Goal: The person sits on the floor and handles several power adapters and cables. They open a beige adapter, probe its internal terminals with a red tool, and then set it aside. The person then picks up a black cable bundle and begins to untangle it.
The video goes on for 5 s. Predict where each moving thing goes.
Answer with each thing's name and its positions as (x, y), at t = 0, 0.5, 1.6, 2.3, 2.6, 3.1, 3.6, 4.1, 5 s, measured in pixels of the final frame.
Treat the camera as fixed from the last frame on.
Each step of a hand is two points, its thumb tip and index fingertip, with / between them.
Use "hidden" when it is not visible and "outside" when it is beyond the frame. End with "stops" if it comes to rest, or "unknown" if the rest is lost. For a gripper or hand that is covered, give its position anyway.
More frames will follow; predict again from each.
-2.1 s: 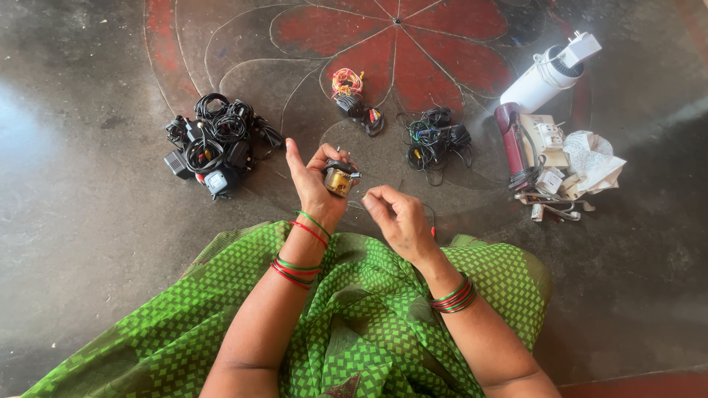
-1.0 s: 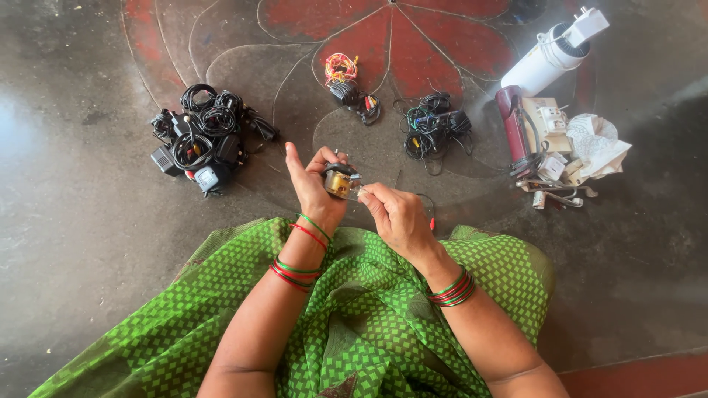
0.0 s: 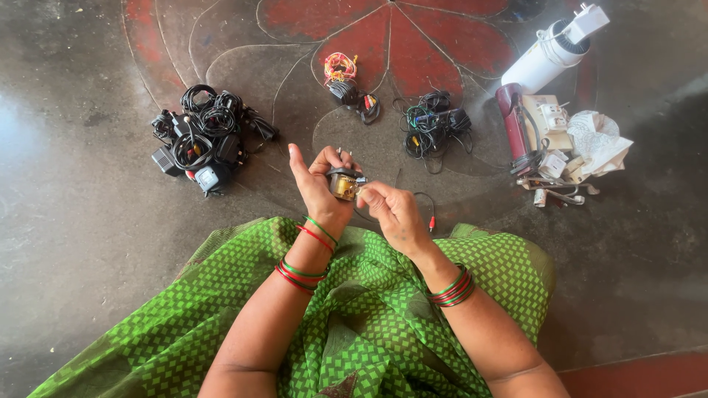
left hand: (288, 148)/(334, 170) (283, 145)/(329, 168) (294, 144)/(338, 168) (291, 144)/(335, 170) (289, 139)/(335, 167) (287, 139)/(334, 167) (290, 137)/(334, 167) (291, 137)/(336, 164) (307, 143)/(344, 166)
right hand: (364, 189)/(361, 205) (364, 193)/(369, 196) (365, 189)/(362, 204) (362, 194)/(365, 195) (361, 193)/(361, 200) (361, 195)/(366, 196) (360, 192)/(358, 186) (360, 192)/(358, 191) (361, 187)/(362, 206)

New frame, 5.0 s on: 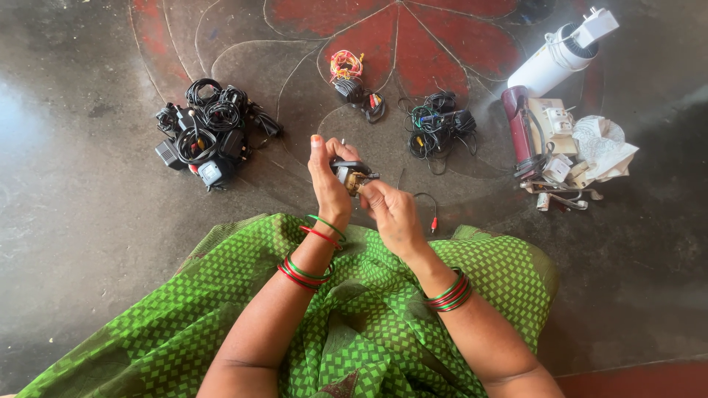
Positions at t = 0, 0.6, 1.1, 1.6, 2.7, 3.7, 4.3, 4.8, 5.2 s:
opened black power adapter with yellow transformer: (353, 176) (369, 165) (378, 163) (385, 162) (387, 161) (387, 161) (367, 160) (375, 168) (373, 169)
thin black cable with red and white plugs: (424, 195) (381, 211) (397, 195) (401, 195) (391, 208) (414, 197) (419, 173) (420, 182) (425, 188)
left hand: (312, 140)/(348, 164) (374, 183)/(378, 155) (388, 183)/(387, 149) (390, 175)/(396, 145) (387, 177)/(390, 143) (384, 176)/(389, 142) (368, 177)/(369, 144) (380, 186)/(381, 151) (359, 183)/(375, 149)
right hand: (365, 186)/(365, 205) (398, 172)/(390, 193) (402, 169)/(397, 186) (408, 171)/(401, 181) (415, 168)/(408, 185) (410, 171)/(410, 192) (420, 174)/(407, 185) (399, 188)/(397, 180) (402, 181)/(396, 171)

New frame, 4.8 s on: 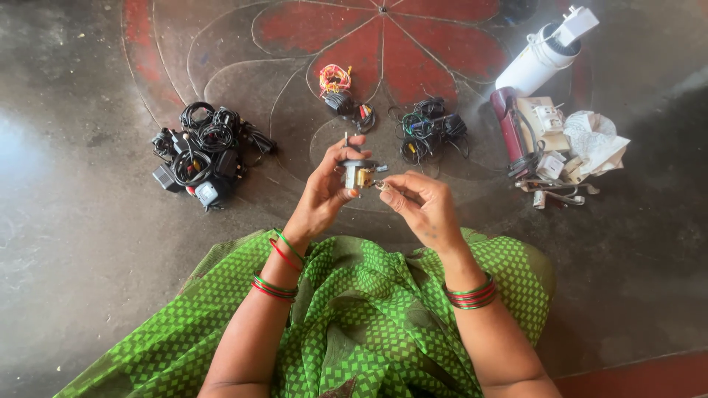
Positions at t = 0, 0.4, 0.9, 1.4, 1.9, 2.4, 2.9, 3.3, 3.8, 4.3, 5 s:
opened black power adapter with yellow transformer: (358, 175) (356, 176) (345, 170) (356, 178) (357, 180) (352, 177) (365, 189) (373, 204) (371, 196) stops
thin black cable with red and white plugs: (379, 186) (376, 188) (377, 194) (374, 188) (375, 190) (375, 207) (381, 245) stops
left hand: (365, 192)/(363, 157) (342, 190)/(358, 155) (321, 168)/(349, 148) (343, 183)/(359, 154) (341, 185)/(358, 155) (330, 172)/(361, 157) (343, 175)/(376, 173) (362, 180)/(387, 192) (362, 177)/(385, 185) stops
right hand: (384, 192)/(382, 184) (385, 185)/(379, 175) (385, 187)/(381, 177) (376, 187)/(375, 191) (380, 189)/(379, 198) (380, 192)/(377, 199) (399, 178)/(396, 169) (378, 197)/(378, 187) (377, 196)/(378, 186) (378, 193)/(379, 185) (382, 192)/(383, 186)

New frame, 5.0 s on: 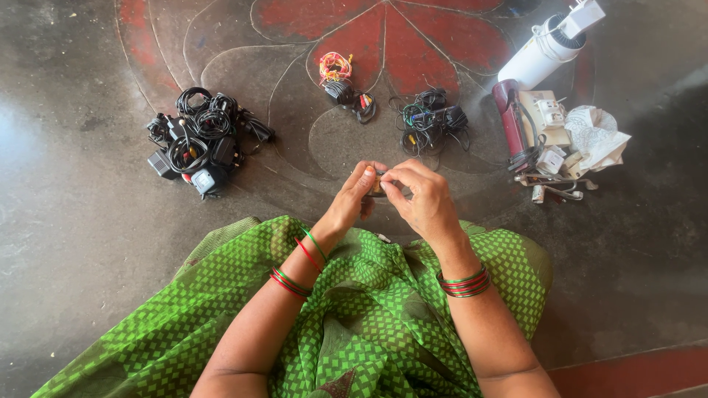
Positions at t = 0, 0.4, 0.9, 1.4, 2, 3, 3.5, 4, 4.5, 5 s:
opened black power adapter with yellow transformer: (376, 185) (375, 172) (371, 169) (372, 173) (371, 175) (378, 183) (373, 184) (370, 187) (372, 189) (375, 190)
left hand: (369, 168)/(385, 172) (376, 173)/(377, 160) (371, 169)/(371, 155) (348, 163)/(372, 155) (347, 162)/(379, 159) (366, 169)/(385, 171) (356, 163)/(386, 172) (353, 163)/(382, 179) (357, 165)/(382, 177) (359, 165)/(384, 181)
right hand: (385, 184)/(387, 177) (388, 180)/(392, 176) (385, 179)/(390, 171) (387, 178)/(392, 171) (376, 185)/(377, 176) (383, 187)/(386, 184) (386, 179)/(384, 172) (389, 175)/(383, 169) (389, 179)/(371, 174) (394, 180)/(376, 173)

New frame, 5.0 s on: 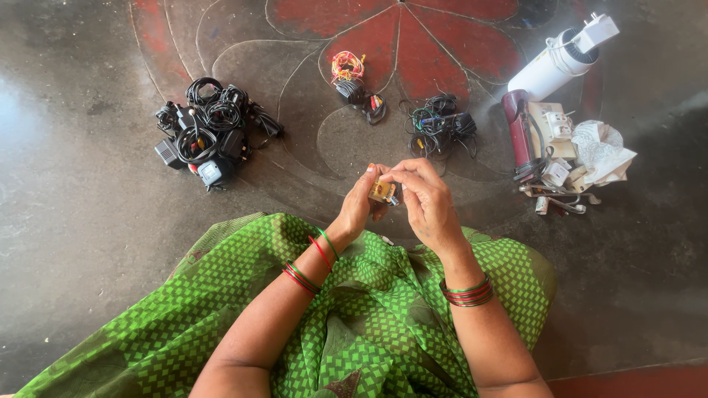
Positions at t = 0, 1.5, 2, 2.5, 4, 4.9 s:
opened black power adapter with yellow transformer: (383, 191) (382, 178) (377, 172) (374, 169) (394, 182) (373, 178)
left hand: (368, 166)/(392, 183) (362, 164)/(380, 162) (369, 179)/(372, 154) (360, 173)/(368, 152) (378, 162)/(385, 169) (352, 156)/(380, 166)
right hand: (405, 184)/(387, 175) (401, 175)/(400, 168) (401, 179)/(397, 178) (401, 178)/(399, 174) (398, 174)/(402, 173) (421, 166)/(419, 163)

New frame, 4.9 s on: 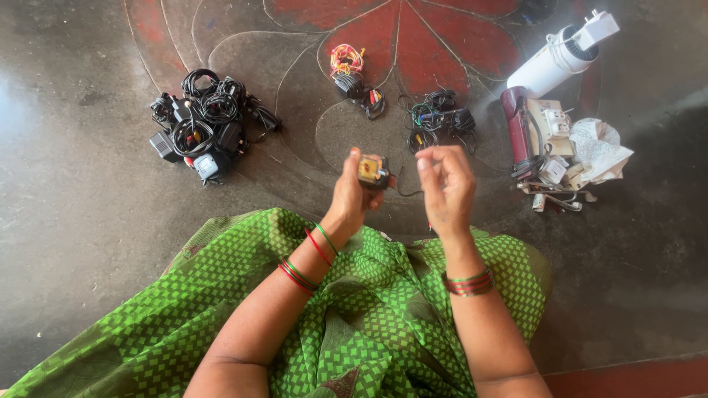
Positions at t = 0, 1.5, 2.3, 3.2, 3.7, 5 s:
opened black power adapter with yellow transformer: (373, 172) (331, 150) (341, 143) (359, 148) (366, 153) (374, 158)
thin black cable with red and white plugs: (407, 195) (367, 146) (381, 183) (381, 163) (372, 217) (386, 166)
left hand: (352, 150)/(379, 161) (305, 134)/(331, 142) (316, 132)/(335, 135) (338, 142)/(349, 136) (345, 145)/(358, 137) (369, 152)/(373, 141)
right hand: (422, 161)/(420, 159) (387, 163)/(379, 150) (381, 171)/(377, 166) (389, 170)/(388, 159) (390, 168)/(385, 160) (384, 172)/(388, 174)

